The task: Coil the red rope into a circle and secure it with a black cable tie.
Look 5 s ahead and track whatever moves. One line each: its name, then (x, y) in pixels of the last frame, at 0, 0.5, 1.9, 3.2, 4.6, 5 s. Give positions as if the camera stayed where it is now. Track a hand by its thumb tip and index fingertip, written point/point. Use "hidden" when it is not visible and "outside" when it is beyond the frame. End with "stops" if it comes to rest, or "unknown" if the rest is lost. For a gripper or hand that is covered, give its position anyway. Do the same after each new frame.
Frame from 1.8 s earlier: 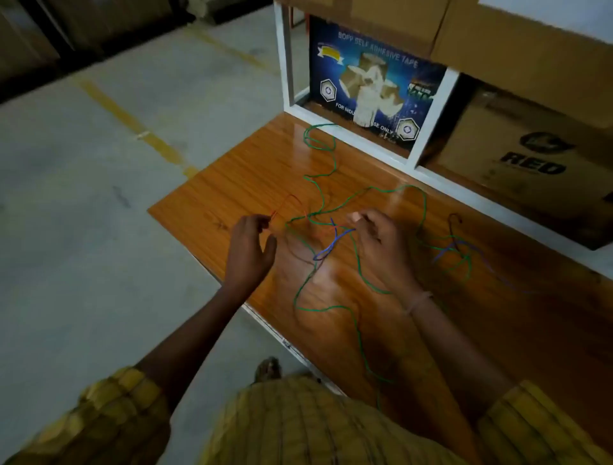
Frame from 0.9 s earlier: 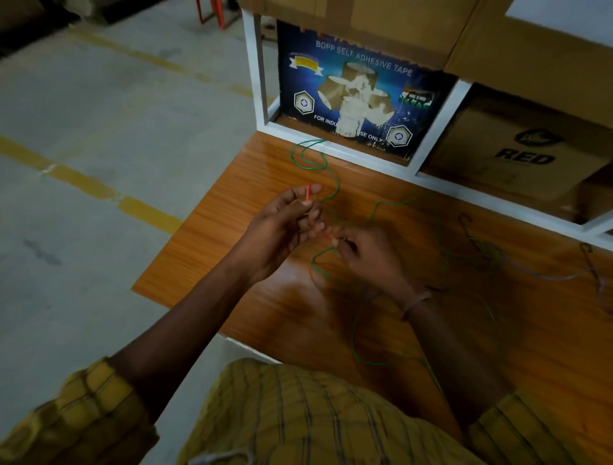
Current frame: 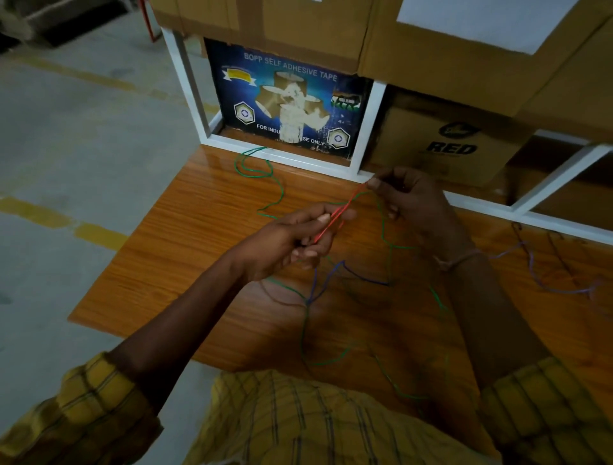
red rope: (332, 222) (330, 206) (385, 218) (452, 247) (462, 251) (457, 232)
left hand: (326, 219)/(348, 216) (326, 185)/(349, 177) (390, 201)/(409, 191) (454, 249)/(480, 260) (480, 243)/(504, 251) (456, 213)/(479, 206)
right hand: (372, 182)/(371, 187) (348, 270)/(363, 282) (412, 247)/(414, 270) (486, 232)/(483, 244) (497, 219)/(494, 226) (468, 287)/(488, 307)

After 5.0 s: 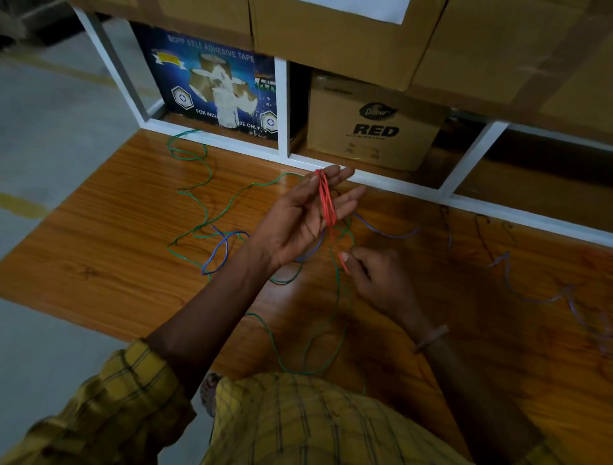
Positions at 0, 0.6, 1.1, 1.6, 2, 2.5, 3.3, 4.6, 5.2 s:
red rope: (327, 199) (342, 234) (339, 208) (346, 222) (360, 249) (345, 206) (354, 242) (357, 242) (340, 201)
left hand: (323, 179)/(345, 173) (348, 227)/(359, 232) (341, 193)/(372, 189) (349, 213)/(358, 213) (364, 237)/(381, 245) (346, 186)/(372, 185) (360, 228)/(376, 239) (364, 230)/(377, 238) (339, 177)/(368, 179)
right hand: (343, 256)/(359, 275) (419, 169)/(409, 183) (357, 243)/(370, 263) (398, 256)/(401, 266) (412, 177)/(415, 178) (362, 258)/(374, 276) (414, 187)/(412, 190) (417, 187)/(416, 195) (359, 258)/(379, 272)

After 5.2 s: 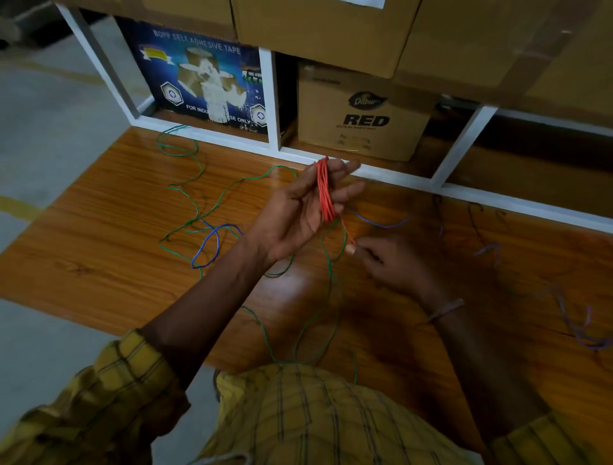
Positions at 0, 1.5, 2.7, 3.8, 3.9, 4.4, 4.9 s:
red rope: (325, 191) (327, 196) (318, 189) (314, 185) (310, 178) (327, 208) (334, 212)
left hand: (323, 166)/(350, 167) (327, 183)/(345, 177) (316, 169)/(343, 164) (314, 165)/(344, 164) (308, 157)/(332, 153) (332, 198)/(341, 199) (336, 195)/(363, 199)
right hand: (347, 247)/(367, 261) (332, 275)/(342, 277) (339, 258)/(349, 278) (347, 234)/(354, 251) (340, 253)/(352, 268) (367, 208)/(370, 212) (359, 194)/(356, 199)

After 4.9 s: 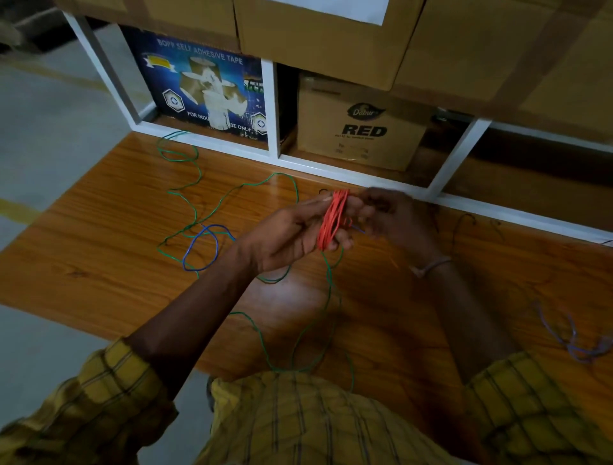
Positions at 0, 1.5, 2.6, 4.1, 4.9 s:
red rope: (332, 220) (329, 231) (334, 210) (423, 252) (419, 242)
left hand: (335, 202)/(362, 207) (332, 218)/(357, 226) (319, 182)/(316, 196) (411, 227)/(411, 240) (406, 220)/(409, 231)
right hand: (358, 202)/(355, 207) (371, 191)/(371, 190) (334, 242)/(337, 244) (429, 260)/(429, 277) (437, 224)/(437, 227)

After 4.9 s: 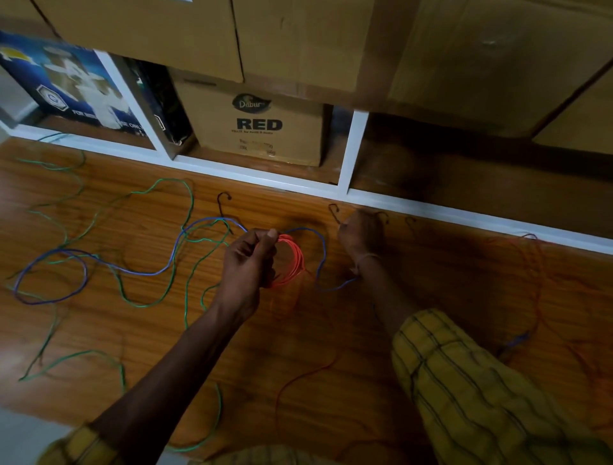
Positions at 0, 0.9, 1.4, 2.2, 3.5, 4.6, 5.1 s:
red rope: (286, 260) (293, 251) (293, 251) (303, 258) (301, 251) stops
black cable tie: (336, 216) (303, 248) (293, 223) (322, 218) (302, 206) (300, 218) (301, 225)
left hand: (274, 234)/(270, 249) (283, 220)/(280, 236) (286, 225)/(287, 229) (297, 217)/(306, 223) (297, 210)/(295, 208) (292, 221)/(295, 219) (294, 227)/(299, 230)
right hand: (344, 226)/(348, 228) (311, 249)/(308, 248) (309, 246)/(307, 252) (321, 214)/(339, 204) (317, 219)/(319, 208) (315, 226)/(311, 220) (316, 228)/(316, 219)

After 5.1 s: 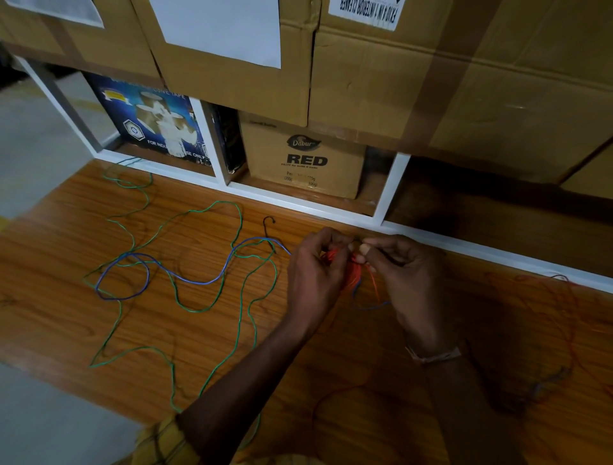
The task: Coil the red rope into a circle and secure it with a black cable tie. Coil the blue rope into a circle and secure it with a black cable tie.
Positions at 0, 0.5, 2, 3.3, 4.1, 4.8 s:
red rope: (351, 269) (346, 273) (331, 270) (352, 244) (338, 243) (338, 243)
blue rope: (194, 283) (194, 283) (194, 283) (194, 283) (161, 290) (105, 256)
black cable tie: (353, 245) (356, 245) (334, 222) (345, 216) (334, 216) (334, 216)
left hand: (346, 247)/(351, 250) (345, 253)/(350, 253) (326, 242)/(326, 245) (311, 245)/(313, 241) (145, 258)/(151, 259) (107, 281)/(105, 285)
right hand: (366, 249)/(366, 241) (365, 255)/(370, 245) (358, 244)/(366, 246) (393, 227)/(391, 220) (201, 256)/(188, 252) (137, 248)/(141, 257)

